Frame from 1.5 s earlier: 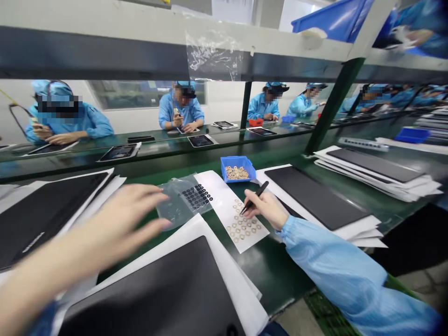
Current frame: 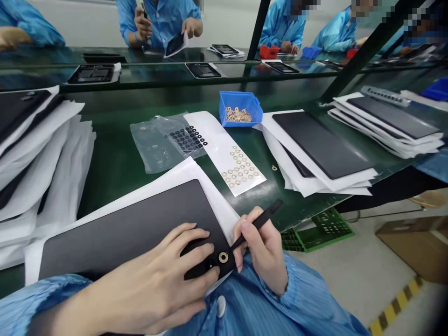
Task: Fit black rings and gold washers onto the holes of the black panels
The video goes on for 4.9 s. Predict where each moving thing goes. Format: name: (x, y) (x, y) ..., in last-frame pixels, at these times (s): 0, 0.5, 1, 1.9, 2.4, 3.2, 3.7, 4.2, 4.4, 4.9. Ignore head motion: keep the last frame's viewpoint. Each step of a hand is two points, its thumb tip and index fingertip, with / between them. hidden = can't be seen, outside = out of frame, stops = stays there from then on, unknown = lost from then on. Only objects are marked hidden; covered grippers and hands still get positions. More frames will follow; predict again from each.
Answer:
black tweezers: (257, 223) (257, 225) (258, 227) (269, 238) (270, 243) (280, 92) (226, 86) (174, 125) (170, 124) (170, 127)
black panel: (133, 243) (133, 243) (133, 240) (133, 240) (133, 240) (148, 265) (153, 217) stops
blue bin of gold washers: (240, 110) (240, 110) (240, 110) (240, 110) (240, 110) (240, 110) (239, 109) (232, 114) stops
left hand: (203, 295)/(219, 276) (206, 290)/(220, 269) (207, 292)/(221, 270) (212, 283)/(229, 255) (216, 282)/(229, 257) (207, 205)/(200, 206) (144, 135)/(139, 136) (159, 126)/(160, 129) (157, 124)/(160, 127) (156, 124)/(158, 127)
right hand: (243, 220)/(246, 232) (243, 223)/(246, 234) (242, 224)/(247, 237) (253, 238)/(251, 240) (249, 243)/(250, 244) (272, 91)/(264, 97) (216, 92)/(217, 88) (169, 128)/(176, 135) (163, 129)/(171, 136) (163, 129)/(165, 125)

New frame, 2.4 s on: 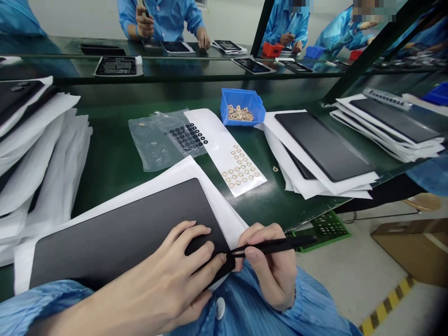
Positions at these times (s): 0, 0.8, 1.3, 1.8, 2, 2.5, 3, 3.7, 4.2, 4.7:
black tweezers: (272, 246) (285, 90) (228, 82) (173, 122) (170, 121) (169, 124) (165, 126) (164, 125) (167, 122) (178, 117)
black panel: (130, 241) (146, 267) (150, 217) stops
blue bin of gold washers: (242, 108) (242, 108) (241, 107) (233, 111) stops
left hand: (215, 286)/(229, 259) (207, 207)/(200, 207) (142, 132)/(138, 132) (158, 122)/(160, 126) (156, 121)/(159, 124) (155, 120)/(157, 123) (154, 121)/(156, 123) (156, 125)/(157, 125) (158, 126)/(158, 126) (149, 124)/(146, 124)
right hand: (250, 247)/(250, 247) (278, 89)/(269, 95) (218, 88)/(219, 84) (168, 125)/(176, 132) (162, 126)/(170, 133) (162, 126)/(165, 121) (162, 129)/(164, 133) (158, 130)/(163, 130) (160, 128)/(163, 127) (164, 124)/(166, 128)

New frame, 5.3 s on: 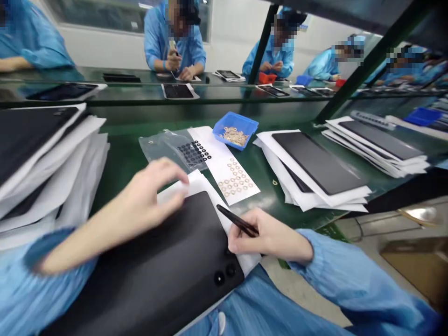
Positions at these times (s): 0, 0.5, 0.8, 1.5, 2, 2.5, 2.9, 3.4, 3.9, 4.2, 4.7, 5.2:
black tweezers: (239, 222) (249, 244) (246, 245) (276, 238) (270, 243) (268, 241) (268, 241) (266, 237) (265, 238) (265, 235) (265, 235) (273, 208)
black panel: (154, 266) (142, 252) (141, 251) (143, 249) (141, 241) (142, 241) (141, 241) (140, 241) (141, 240) (140, 241) (142, 241) (145, 243)
black ring: (229, 251) (231, 269) (230, 270) (229, 256) (228, 246) stops
left hand: (180, 186)/(182, 185) (214, 304)/(218, 299) (214, 303)/(214, 302) (213, 296)/(233, 277) (210, 272)/(229, 263) (210, 273)/(225, 261) (212, 275)/(226, 259) (211, 276)/(225, 261) (210, 275)/(227, 261) (210, 273)/(229, 259) (210, 273)/(232, 257) (210, 276)/(221, 269)
right hand: (230, 249)/(234, 251) (235, 269)/(243, 275) (235, 268)/(243, 276) (254, 236)/(248, 258) (248, 233)/(247, 244) (242, 233)/(244, 244) (242, 234)/(243, 244) (241, 232)/(243, 244) (240, 235)/(243, 247) (239, 234)/(243, 246) (241, 237)/(244, 239) (246, 209)/(248, 219)

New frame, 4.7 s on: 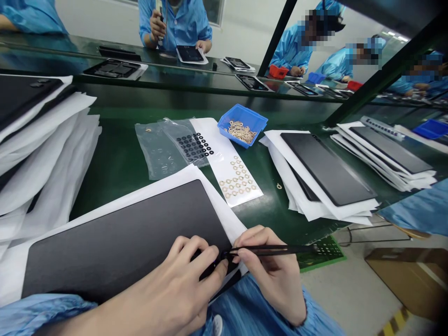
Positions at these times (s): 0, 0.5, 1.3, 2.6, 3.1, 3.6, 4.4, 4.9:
black tweezers: (270, 250) (284, 223) (201, 135) (237, 162) (248, 144) (247, 157) (256, 150) (251, 152)
black panel: (130, 245) (131, 247) (135, 253) outside outside (90, 76) stops
white foam sheet: (130, 247) (130, 247) (130, 247) (91, 178) outside outside stops
black ring: (227, 256) (226, 257) (226, 257) (186, 113) hidden hidden hidden hidden
left hand: (204, 285)/(229, 269) (203, 288)/(216, 281) (207, 259)/(204, 257) outside outside (225, 189)/(225, 178) (220, 186)/(223, 178) (219, 185)/(223, 178)
right hand: (241, 249)/(244, 253) (251, 221)/(253, 232) (186, 144)/(192, 156) (227, 145)/(221, 168) (236, 137)/(234, 164) (248, 139)/(246, 154) (244, 148)/(247, 152) (242, 148)/(247, 153)

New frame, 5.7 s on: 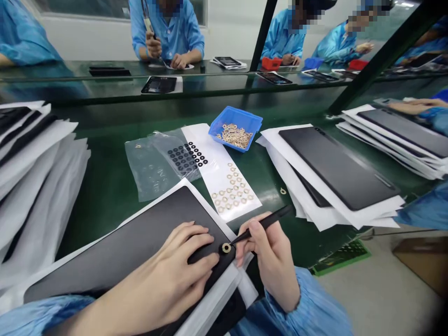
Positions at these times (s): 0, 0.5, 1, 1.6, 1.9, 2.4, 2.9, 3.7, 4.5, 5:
black tweezers: (260, 225) (259, 228) (263, 230) (271, 241) (269, 244) (319, 171) (239, 106) (178, 160) (186, 153) (180, 156)
black panel: (140, 261) (142, 258) (142, 256) (140, 256) (140, 258) (135, 276) (121, 282) (141, 263) stops
clear plastic bag: (155, 166) (155, 166) (155, 166) (155, 166) (155, 166) (155, 166) (155, 166) (155, 153) (155, 147) (152, 147)
gold washer: (226, 248) (223, 249) (223, 249) (225, 249) (223, 249) (242, 193) hidden hidden hidden hidden
left hand: (201, 267)/(219, 262) (202, 265)/(220, 262) (202, 265)/(222, 258) (201, 259)/(226, 250) (204, 260)/(221, 253) (205, 258)/(214, 255) (203, 265)/(210, 265) (149, 160)/(156, 169) (164, 161)/(167, 167) (167, 164)/(170, 168)
right hand: (253, 221)/(246, 231) (248, 224)/(245, 234) (245, 232)/(245, 238) (255, 239)/(250, 243) (250, 243)/(245, 245) (279, 173)/(274, 175) (232, 112)/(233, 117) (178, 165)/(184, 173) (180, 161)/(184, 167) (180, 161)/(173, 159)

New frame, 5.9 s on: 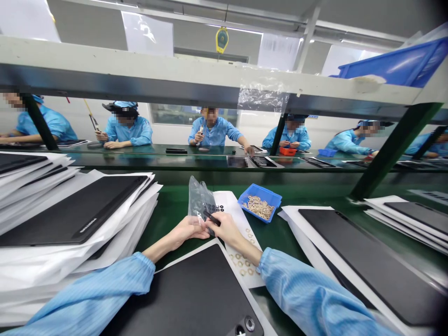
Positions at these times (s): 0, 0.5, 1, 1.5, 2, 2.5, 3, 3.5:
black tweezers: (213, 219) (215, 219) (222, 208) (263, 291) (260, 293) (255, 298) (260, 287) (268, 278)
black panel: (188, 299) (188, 299) (188, 299) (174, 318) (173, 312) (173, 311) (174, 307) (175, 303)
clear plastic bag: (202, 203) (203, 205) (199, 213) stops
left hand: (208, 224)/(209, 227) (210, 225)/(210, 228) (201, 238)/(186, 247) (234, 328)/outside (231, 322)/(237, 334) stops
right hand: (208, 222)/(210, 228) (211, 222)/(214, 228) (213, 217)/(217, 222) (251, 316)/(261, 329) (252, 317)/(260, 329) (256, 319)/(265, 329) (247, 315)/(258, 316) (258, 284)/(266, 302)

